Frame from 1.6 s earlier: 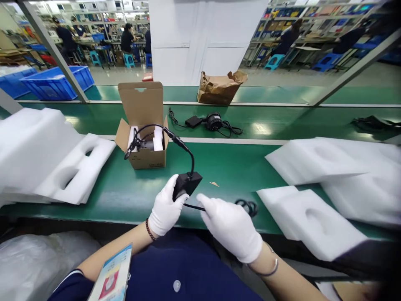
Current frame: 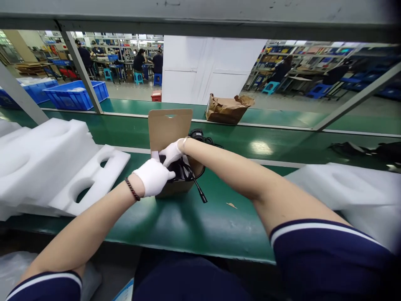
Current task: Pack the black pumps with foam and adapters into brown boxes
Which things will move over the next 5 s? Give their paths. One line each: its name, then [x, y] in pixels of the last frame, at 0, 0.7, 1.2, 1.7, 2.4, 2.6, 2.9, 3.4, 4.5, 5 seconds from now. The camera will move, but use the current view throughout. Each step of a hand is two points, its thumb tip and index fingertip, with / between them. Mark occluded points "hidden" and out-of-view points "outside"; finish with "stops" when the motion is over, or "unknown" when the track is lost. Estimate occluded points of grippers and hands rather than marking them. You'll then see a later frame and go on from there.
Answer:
black power adapter with cable: [179, 167] [184, 166] [176, 161] [166, 148] [165, 148] [164, 144] [165, 146] [163, 142] [158, 145] [163, 164]
brown cardboard box: [174, 170] [174, 170] [174, 170] [174, 170] [174, 170] [174, 170] [174, 170] [174, 170] [174, 170] [161, 166]
left hand: [163, 181]/[170, 177] [180, 176]/[185, 163] [171, 153]/[176, 155] [159, 145]/[169, 143] [154, 158]/[162, 144] [164, 156]/[163, 151] [154, 151]/[157, 154] [163, 146]/[159, 152] [153, 151]/[155, 147] [156, 173]/[156, 164]
right hand: [168, 162]/[166, 158] [193, 172]/[201, 179] [177, 169]/[180, 175] unknown

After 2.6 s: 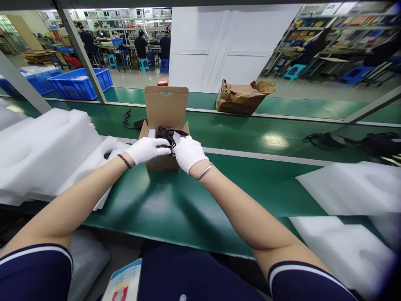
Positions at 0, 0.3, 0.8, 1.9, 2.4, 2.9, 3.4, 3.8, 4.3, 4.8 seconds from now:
black power adapter with cable: [168, 138] [169, 139] [167, 136] [161, 138] [166, 158] [162, 156] [165, 150] hidden hidden hidden
brown cardboard box: [165, 147] [165, 147] [165, 147] [165, 147] [162, 162] [161, 162] [167, 156] [170, 163] stops
left hand: [168, 151]/[167, 145] [158, 145]/[160, 148] [167, 139]/[162, 146] [157, 145]/[159, 140] [159, 168]/[160, 159] unknown
right hand: [181, 148]/[178, 146] [181, 150]/[180, 138] unknown

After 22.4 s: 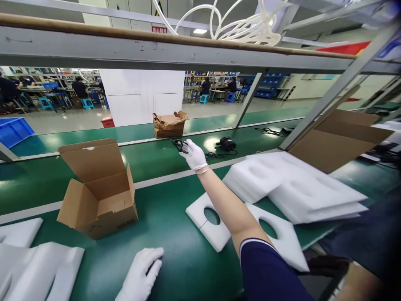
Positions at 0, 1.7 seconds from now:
black pump: [226, 145] [188, 133]
black power adapter with cable: [183, 146] [179, 212]
left hand: [159, 262]/[162, 253] outside/[157, 294]
right hand: [181, 143]/[180, 142] [192, 129]/[182, 127]

